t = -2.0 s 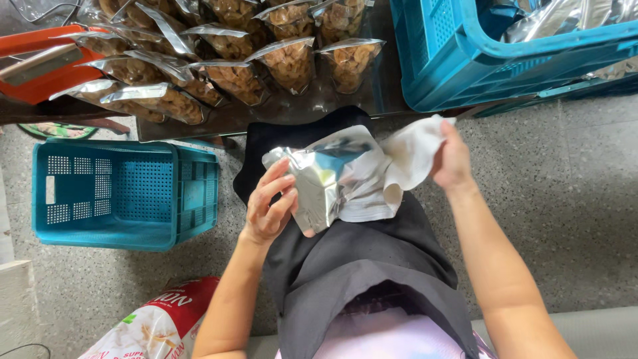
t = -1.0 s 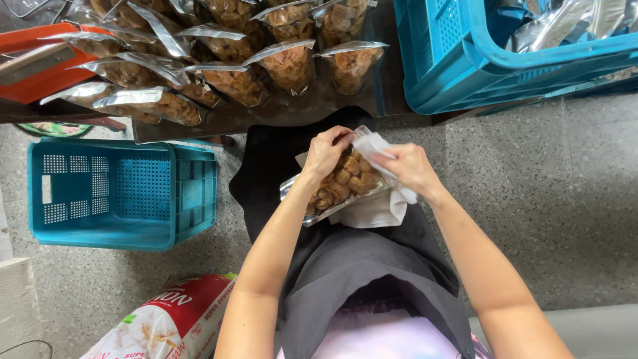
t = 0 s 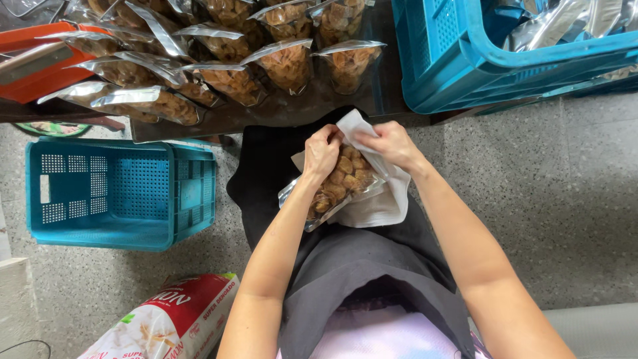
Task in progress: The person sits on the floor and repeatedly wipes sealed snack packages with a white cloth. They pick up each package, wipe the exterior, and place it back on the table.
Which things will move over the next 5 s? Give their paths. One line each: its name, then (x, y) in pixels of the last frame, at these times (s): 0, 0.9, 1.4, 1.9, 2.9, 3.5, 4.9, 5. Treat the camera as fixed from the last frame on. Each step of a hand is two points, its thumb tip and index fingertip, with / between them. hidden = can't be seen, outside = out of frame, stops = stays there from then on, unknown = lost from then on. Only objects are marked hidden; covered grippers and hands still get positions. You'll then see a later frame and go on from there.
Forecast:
white cloth: (382, 179) (408, 178) (394, 189) (390, 191) (386, 193) (386, 192) (393, 187) (393, 187)
left hand: (340, 132)/(340, 128) (369, 134)/(358, 131) (369, 133)/(363, 139) (369, 136)/(360, 136) (365, 134)/(360, 133) stops
right hand: (359, 138)/(363, 144) (474, 117)/(446, 132) (378, 147)/(386, 129) (368, 153)/(374, 133) (367, 144)/(372, 131) (366, 143)/(372, 130) (380, 142)/(378, 130) (380, 143)/(377, 130)

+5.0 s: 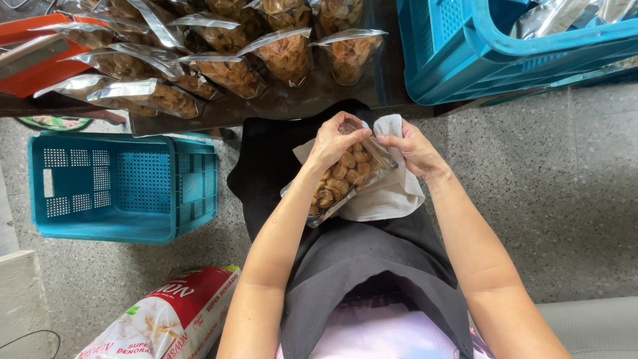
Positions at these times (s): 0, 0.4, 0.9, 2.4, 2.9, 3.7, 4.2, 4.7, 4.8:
white cloth: (393, 183) (391, 184) (386, 188) (392, 187) (390, 187) (385, 173) (364, 172) (378, 171) (378, 171)
clear and silver snack pouch: (341, 173) (340, 173) (337, 179) (340, 178) (343, 181) (318, 199) (198, 120) (202, 96) (198, 98)
left hand: (369, 132)/(361, 124) (366, 136)/(361, 122) (359, 127)/(359, 121) (351, 123)/(352, 126) (351, 122)/(354, 127) (332, 158)/(339, 150) (178, 110)/(175, 103) (209, 103)/(162, 102) (213, 106)/(156, 110)
right hand: (380, 138)/(377, 125) (372, 136)/(372, 120) (365, 150)/(371, 129) (389, 165)/(394, 163) (355, 136)/(354, 131) (398, 162)/(400, 176) (341, 214)/(341, 194) (390, 156)/(381, 143) (441, 98)/(431, 86)

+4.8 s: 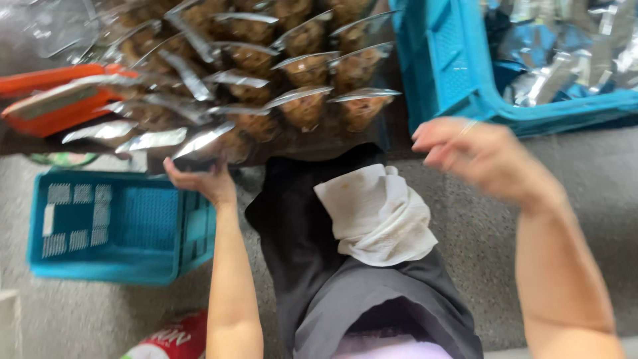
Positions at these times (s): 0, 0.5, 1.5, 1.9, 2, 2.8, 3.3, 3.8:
white cloth: (377, 214) (377, 214) (377, 214) (367, 218) (367, 216) (384, 204) (388, 216) (358, 205)
clear and silver snack pouch: (214, 146) (205, 138) (210, 159) stops
clear and silver snack pouch: hidden (521, 44) (332, 183) (287, 197) (282, 193) (330, 209) (338, 212) (315, 238)
left hand: (226, 151)/(173, 156) (233, 145)/(179, 152) (295, 205)/(293, 176) (251, 211)/(264, 194) (242, 209)/(257, 191) (307, 220)/(308, 205) (303, 224)/(306, 211) (307, 228)/(310, 216)
right hand: (439, 156)/(430, 145) (533, 37)/(549, 34) (315, 227)/(305, 203) (344, 275)/(338, 256) (353, 262)/(347, 252) (362, 245)/(360, 215) (416, 175)/(409, 169) (317, 237)/(315, 207)

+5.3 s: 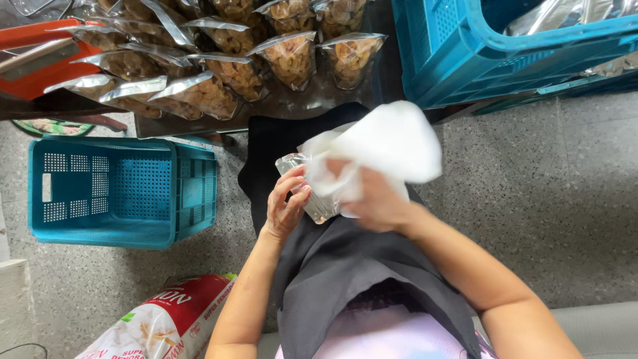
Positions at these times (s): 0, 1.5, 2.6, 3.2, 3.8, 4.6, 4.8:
white cloth: (377, 155) (417, 155) (387, 175) (389, 174) (412, 162) (395, 169) (395, 169)
clear and silver snack pouch: (314, 187) (354, 182) (346, 175) (349, 175) stops
left hand: (307, 187)/(304, 186) (380, 144)/(407, 133) (358, 127)/(358, 125) (358, 127)/(357, 123) (376, 127)/(369, 127) stops
right hand: (345, 208)/(335, 168) (456, 132)/(438, 120) (394, 170)/(392, 167) (391, 155)/(383, 150) (456, 127)/(443, 121) (382, 140)/(383, 126) (381, 138)/(381, 126)

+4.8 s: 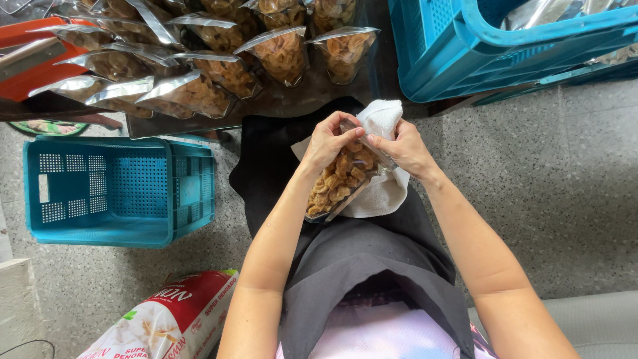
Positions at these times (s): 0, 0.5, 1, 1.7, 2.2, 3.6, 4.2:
white cloth: (385, 168) (385, 168) (374, 179) (381, 179) (384, 182) (366, 171) (366, 171)
clear and silver snack pouch: (342, 175) (342, 174) (341, 178) (341, 176) (343, 175) (317, 178) (260, 92)
left hand: (362, 130)/(358, 124) (362, 132)/(358, 124) (363, 134)/(361, 114) (354, 132)/(355, 122) (350, 126)/(352, 129) (301, 173)/(306, 160) (255, 108)/(211, 92)
right hand: (370, 137)/(370, 124) (368, 137)/(370, 121) (374, 139)/(371, 128) (357, 140)/(364, 129) (359, 133)/(354, 123) (358, 177)/(334, 138) (284, 84)/(261, 68)

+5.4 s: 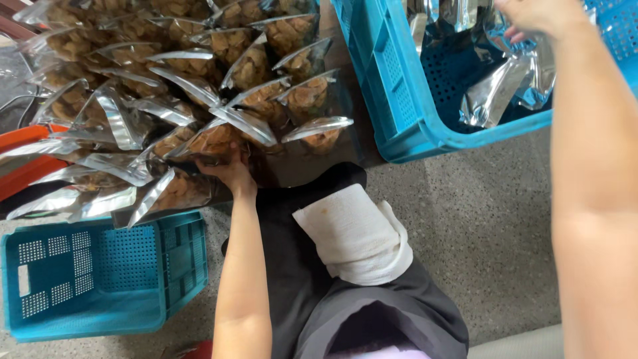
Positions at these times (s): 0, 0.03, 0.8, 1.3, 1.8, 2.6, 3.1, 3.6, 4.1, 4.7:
white cloth: (354, 236) (354, 236) (354, 236) (354, 236) (354, 236) (410, 247) (337, 256) (390, 268) (365, 260) (328, 266)
clear and silver snack pouch: (503, 35) (502, 34) (480, 48) (291, 266) (306, 251) (317, 249) (296, 268) (325, 239) (319, 249) (307, 295)
left hand: (236, 146)/(198, 154) (236, 144)/(198, 153) (213, 186)/(256, 172) (261, 296)/(270, 254) (267, 272)/(286, 248) (278, 260)/(290, 243) (281, 261)/(285, 246) (291, 261)/(295, 248) (288, 267)/(291, 254) (292, 293)/(294, 291)
right hand: outside/(504, 12) (491, 3)/(497, 15) (521, 3)/(493, 16) (291, 330)/(290, 326) (391, 216)/(395, 235) (497, 215)/(477, 196) (296, 264)/(291, 245) (415, 247)/(392, 221) (368, 208)/(366, 199) (312, 299)/(295, 280)

